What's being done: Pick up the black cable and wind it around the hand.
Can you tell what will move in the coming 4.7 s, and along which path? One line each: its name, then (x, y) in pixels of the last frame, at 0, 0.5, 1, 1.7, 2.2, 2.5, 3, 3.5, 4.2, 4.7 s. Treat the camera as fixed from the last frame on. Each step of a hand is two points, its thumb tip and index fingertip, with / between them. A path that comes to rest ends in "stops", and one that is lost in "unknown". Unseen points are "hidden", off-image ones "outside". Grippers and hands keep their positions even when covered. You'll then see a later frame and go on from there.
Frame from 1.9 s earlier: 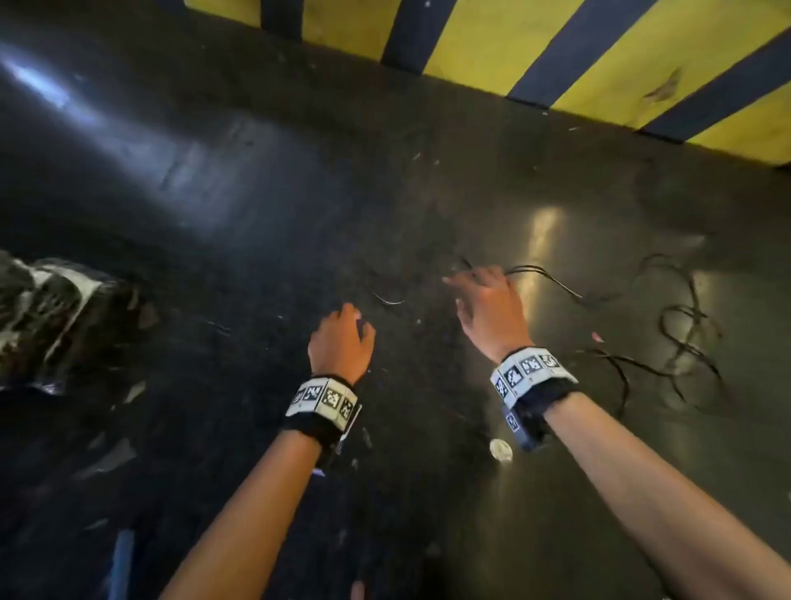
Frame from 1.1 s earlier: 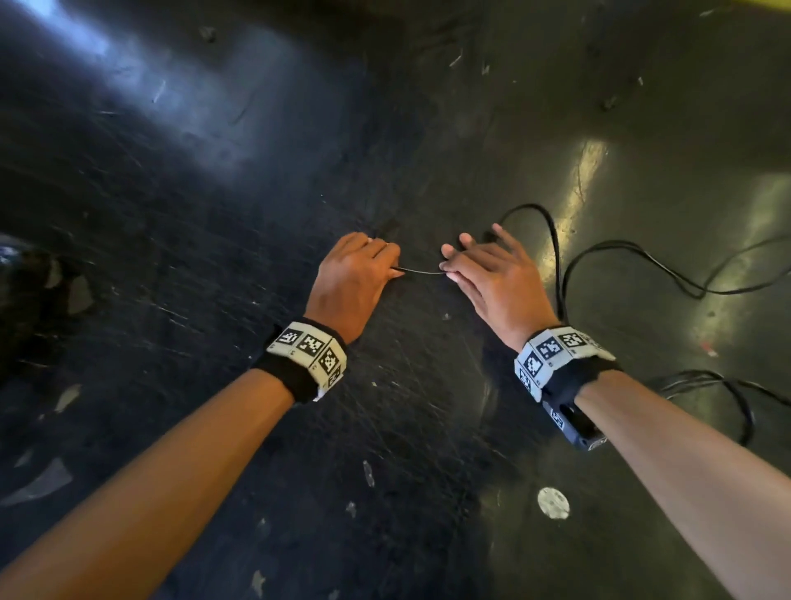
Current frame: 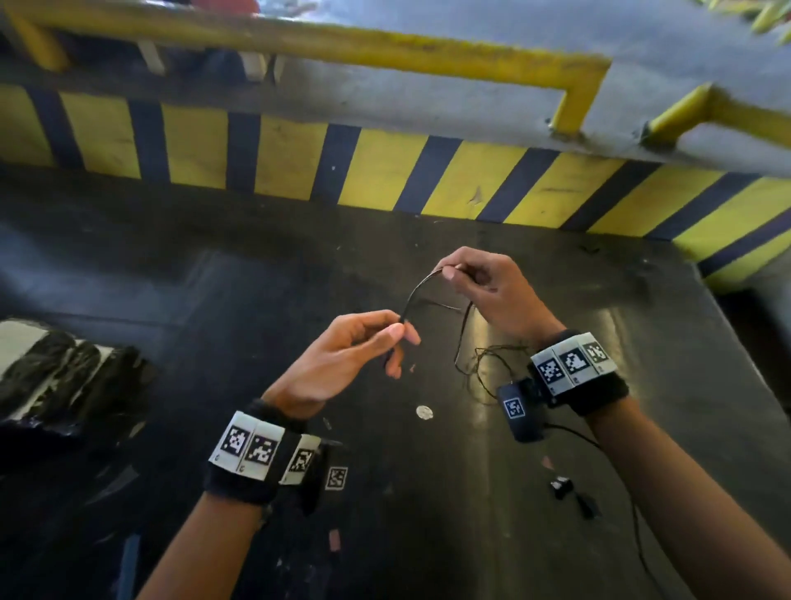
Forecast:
black cable: (467, 324) (532, 377) (566, 429) (613, 275) (499, 224) (438, 254) (481, 242) (479, 200) (415, 163) (462, 193)
left hand: (397, 330)/(413, 343) (548, 295)/(591, 259) (600, 188)/(599, 172) (582, 177)/(616, 173) (518, 87)/(577, 72) (456, 70)/(476, 66) (485, 146)/(526, 137) (468, 167)/(494, 166) (406, 63)/(441, 55) (468, 134)/(515, 131)
right hand: (445, 271)/(439, 275) (535, 368)/(516, 385) (605, 499)/(580, 508) (658, 109)/(638, 123) (494, 193)/(479, 185) (473, 285)/(475, 324) (481, 176)/(475, 189) (521, 147)/(521, 182) (427, 256)/(419, 287) outside/(501, 56)

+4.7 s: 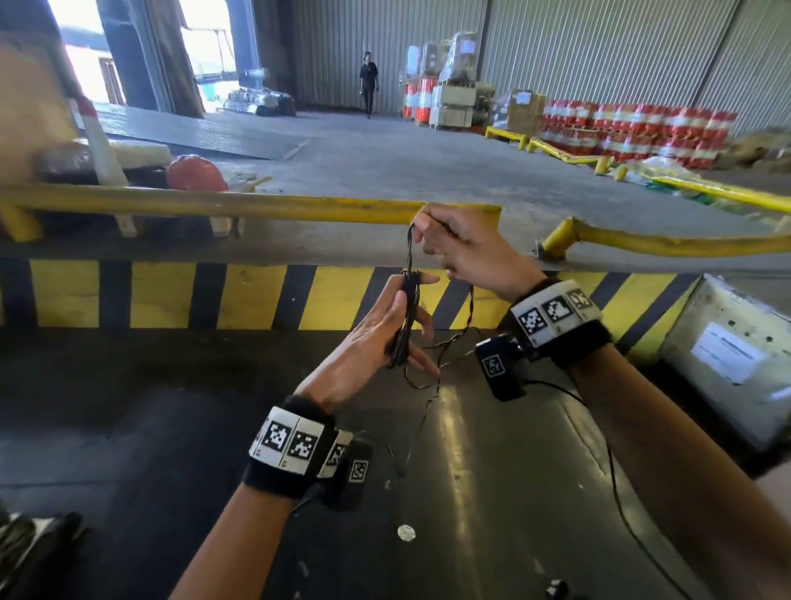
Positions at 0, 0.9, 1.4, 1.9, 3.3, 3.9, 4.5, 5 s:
black cable: (408, 319) (401, 337) (398, 303) (356, 316) (396, 350) (348, 274) (421, 360) (333, 311)
left hand: (404, 292)/(434, 285) (404, 317)/(418, 309) (400, 275)/(424, 252) (355, 291)/(367, 278) (393, 337)/(419, 310) (335, 250)/(350, 225) (416, 340)/(452, 320) (326, 282)/(342, 265)
right hand: (417, 215)/(417, 244) (462, 254)/(466, 274) (405, 328)/(388, 331) (398, 367)/(402, 387) (408, 247)/(413, 276) (390, 367)/(392, 402) (433, 275)/(441, 304) (375, 403)/(381, 432)

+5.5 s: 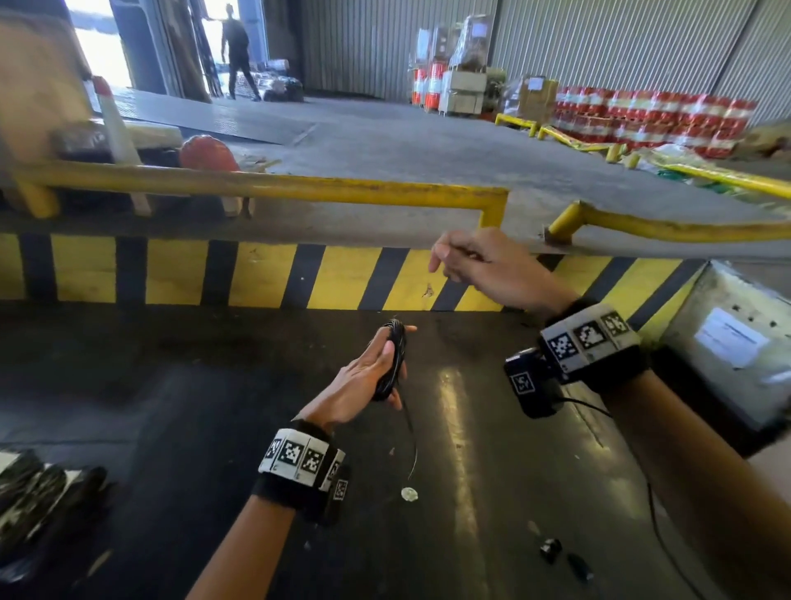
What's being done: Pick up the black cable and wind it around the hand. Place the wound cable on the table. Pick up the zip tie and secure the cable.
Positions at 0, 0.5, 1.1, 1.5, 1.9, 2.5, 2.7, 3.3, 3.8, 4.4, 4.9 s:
black cable: (392, 361) (381, 307) (392, 335) (423, 354) (403, 348) (423, 357) (433, 373) (458, 419) (498, 508) (493, 554) (483, 542)
left hand: (393, 340)/(408, 331) (367, 283)/(393, 267) (396, 322)/(404, 318) (413, 323)/(454, 322) (378, 315)/(433, 318) (383, 320)/(413, 342) (422, 344)/(412, 336) (444, 379)/(444, 401) (493, 473)/(494, 481) (490, 524)/(491, 527) (478, 514)/(482, 516)
right hand: (440, 245)/(433, 270) (402, 319)/(386, 335) (418, 343)/(417, 350) (445, 297)/(436, 300) (444, 311)/(404, 331) (440, 327)/(428, 337) (444, 343)/(431, 330) (467, 403)/(459, 380) (535, 490)/(531, 470) (580, 571)/(578, 547) (553, 536)/(550, 530)

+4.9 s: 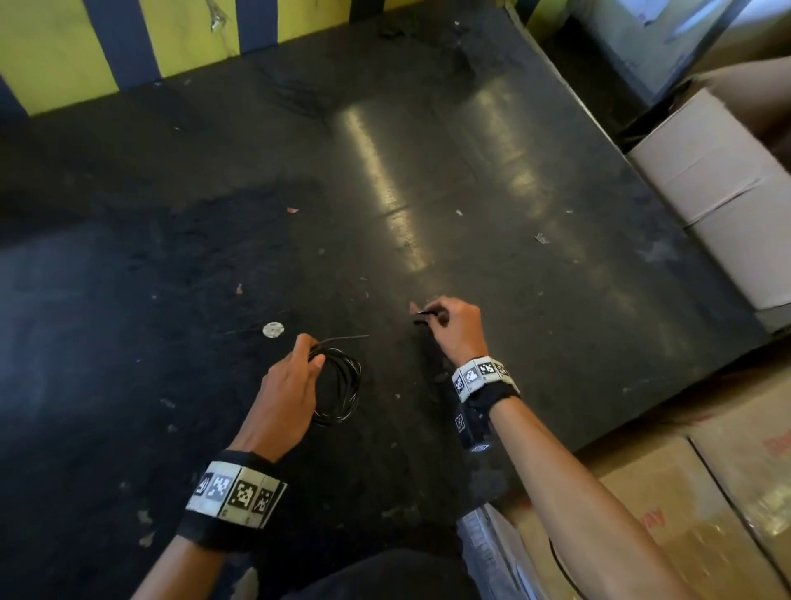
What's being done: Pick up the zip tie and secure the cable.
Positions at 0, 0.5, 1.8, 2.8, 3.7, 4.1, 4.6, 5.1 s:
black cable: (331, 384) (299, 424) (221, 514) (213, 507) (250, 503) (289, 487) (282, 468) (287, 433)
black cable tie strap: (430, 317) (349, 340) (250, 401) (216, 452) (249, 441) (285, 427) (303, 426) (313, 402)
left hand: (319, 356)/(327, 355) (287, 391)/(293, 390) (198, 453)/(188, 467) (194, 445)/(188, 455) (230, 435)/(212, 457) (272, 445)/(250, 455) (289, 436)/(282, 438) (299, 417)/(291, 414)
right hand: (430, 318)/(425, 313) (353, 333)/(352, 329) (251, 398)/(264, 393) (221, 487)/(194, 431) (257, 435)/(266, 422) (289, 411)/(298, 409) (481, 342)/(480, 324) (455, 336)/(459, 317)

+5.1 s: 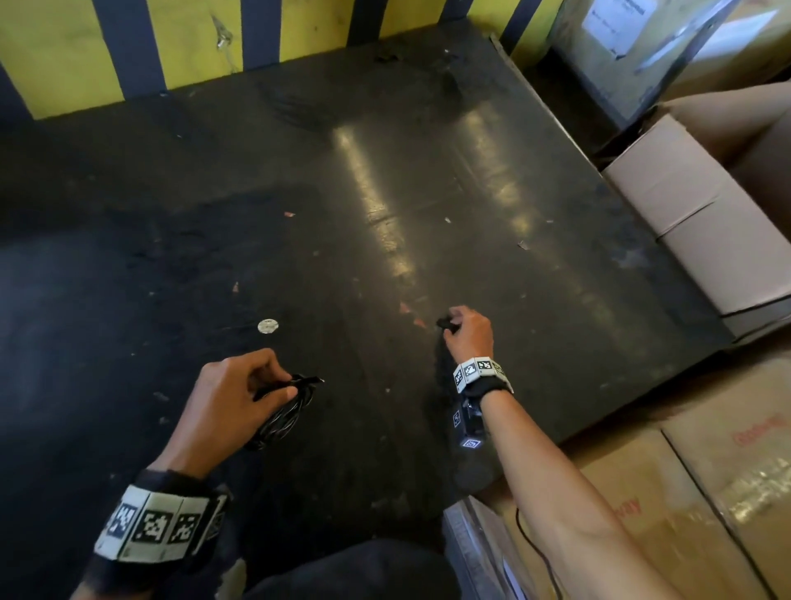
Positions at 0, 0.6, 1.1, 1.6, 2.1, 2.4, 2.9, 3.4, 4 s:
black cable: (284, 411) (293, 361) (235, 323) (165, 322) (129, 308) (121, 313) (132, 284) (155, 272) (203, 409)
black cable tie strap: (309, 382) (312, 324) (212, 267) (101, 268) (11, 254) outside outside (37, 250) (151, 482)
black cable tie strap: (446, 324) (438, 320) (413, 317) (370, 325) (311, 323) (281, 318) (220, 310) (219, 278) (196, 370)
left hand: (295, 397)/(289, 392) (302, 338)/(290, 330) (206, 301)/(191, 290) (107, 307)/(93, 307) (43, 305)/(2, 319) (29, 314)/outside (37, 302)/(29, 306) (98, 291)/(71, 302) (177, 376)/(172, 313)
right hand: (443, 334)/(447, 316) (421, 316)/(421, 303) (410, 315)/(406, 302) (367, 316)/(369, 311) (318, 312)/(330, 303) (263, 310)/(270, 297) (216, 312)/(222, 289) (209, 278)/(206, 268) (205, 374)/(206, 376)

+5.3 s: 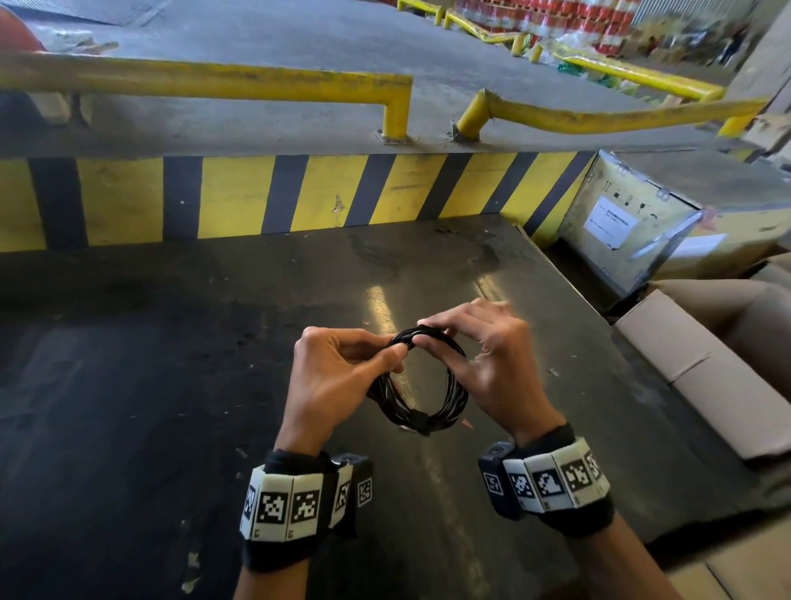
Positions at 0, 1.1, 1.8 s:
black cable: (419, 380) (362, 464) (336, 394)
left hand: (400, 351)/(396, 341) (336, 461)/(327, 483) (315, 392)/(308, 405)
right hand: (418, 339)/(424, 325) (382, 446)/(390, 445) (358, 383)/(361, 382)

